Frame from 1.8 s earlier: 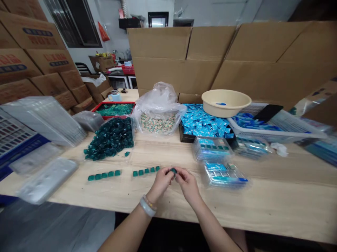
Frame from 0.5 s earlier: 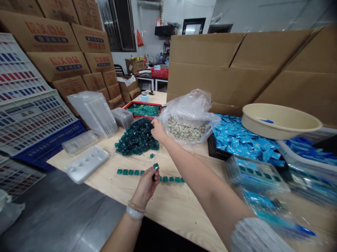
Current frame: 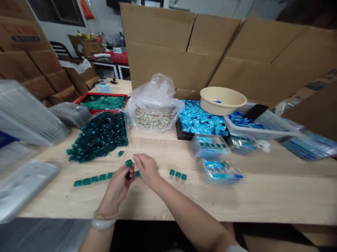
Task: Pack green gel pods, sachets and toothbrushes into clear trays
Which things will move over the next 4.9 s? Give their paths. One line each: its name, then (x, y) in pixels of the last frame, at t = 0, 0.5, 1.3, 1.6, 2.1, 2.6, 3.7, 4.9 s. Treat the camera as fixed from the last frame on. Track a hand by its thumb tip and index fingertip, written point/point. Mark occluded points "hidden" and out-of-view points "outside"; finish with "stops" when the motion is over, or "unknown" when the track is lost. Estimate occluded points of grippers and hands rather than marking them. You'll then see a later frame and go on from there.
green gel pod: (129, 163) (197, 179) (198, 186) stops
green gel pod: hidden hidden (189, 195) (202, 193) (204, 190) stops
left hand: (134, 165)/(133, 166) (187, 184)/(188, 182) (194, 194)/(193, 192) (203, 193)/(205, 201) (191, 186)/(195, 176) (192, 191)/(195, 181) (234, 163)/(232, 162) (235, 162)/(234, 162)
right hand: (135, 157)/(130, 156) (199, 183)/(194, 179) (194, 196)/(190, 193) (206, 198)/(202, 194) (200, 178)/(198, 180) (217, 198)/(218, 205) (237, 160)/(232, 160) (237, 155)/(238, 156)

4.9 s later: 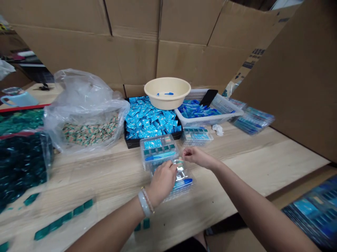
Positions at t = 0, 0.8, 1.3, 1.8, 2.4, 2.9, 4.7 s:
clear tray with a row of green pods: (140, 227) (140, 227) (140, 227) (137, 237) (175, 179) (173, 180) (167, 177)
left hand: (177, 171)/(179, 169) (176, 172)/(181, 168) (132, 200)/(140, 192) outside (160, 188)/(159, 180) (156, 188)/(155, 183) (174, 149)/(178, 134)
right hand: (182, 159)/(183, 160) (182, 163)/(182, 162) (178, 165)/(184, 165) outside (185, 171)/(188, 175) (182, 170)/(184, 174) (200, 146)/(198, 146)

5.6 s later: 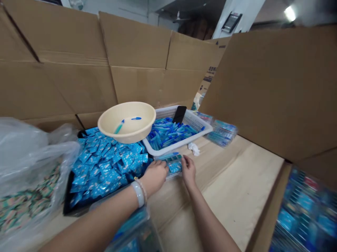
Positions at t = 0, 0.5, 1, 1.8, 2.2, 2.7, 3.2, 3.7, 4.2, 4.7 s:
clear tray with a row of green pods: (134, 244) (134, 244) (134, 244) (134, 244) (134, 244) (134, 244) (134, 244) outside outside outside
stack of filled clear trays: (137, 245) (137, 245) (137, 245) (137, 245) (137, 245) (137, 245) (137, 245) outside outside outside
single filled clear tray: hidden hidden hidden (112, 230) (111, 231) (184, 200) (172, 225) (168, 216) (169, 223) (178, 212)
left hand: (165, 178)/(167, 172) (168, 176)/(173, 169) (77, 206)/(73, 200) (97, 233)/(98, 218) (96, 232)/(95, 212) (78, 234)/(80, 218) (103, 236)/(104, 221) outside outside outside
right hand: (183, 159)/(183, 155) (202, 150)/(199, 148) (201, 168)/(200, 166) (141, 203)/(140, 197) (139, 196)/(141, 188) (194, 180)/(195, 168) (180, 205)/(180, 194) (178, 197)/(181, 188) (181, 203)/(184, 196) (188, 196)/(188, 193)

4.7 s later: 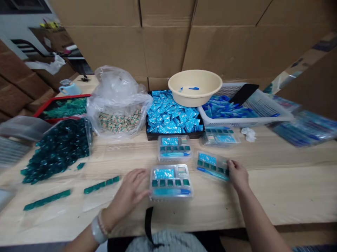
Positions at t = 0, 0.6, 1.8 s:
single filled clear tray: (214, 167) (206, 164) (243, 174)
left hand: (146, 190)/(147, 173) (157, 152)/(157, 152) (174, 146)/(174, 147)
right hand: (228, 161)/(226, 161) (222, 156)/(219, 156) (190, 143)/(188, 142)

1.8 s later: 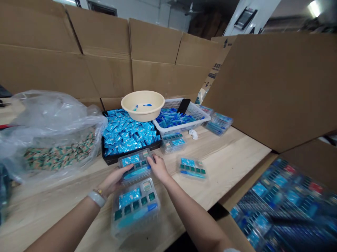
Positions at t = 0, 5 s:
stack of filled clear trays: (136, 167) (169, 162)
left hand: (135, 164)/(136, 165) (221, 110)/(238, 122)
right hand: (150, 156)/(150, 155) (228, 136)/(225, 131)

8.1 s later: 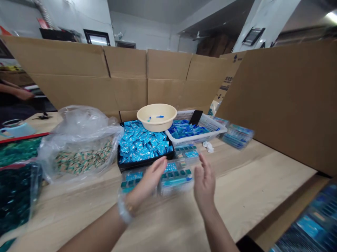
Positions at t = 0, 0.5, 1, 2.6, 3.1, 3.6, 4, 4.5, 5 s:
stack of filled clear trays: (176, 178) (176, 178) (176, 178) (193, 198) (199, 207) (188, 190) (189, 192) (189, 195) (191, 196)
right hand: (194, 170)/(196, 157) (125, 211)/(127, 178) outside (203, 186)/(196, 186) (212, 199)/(204, 193) (198, 180)/(191, 180) (198, 179)/(193, 180) (204, 187)/(200, 184) (204, 185)/(198, 185)

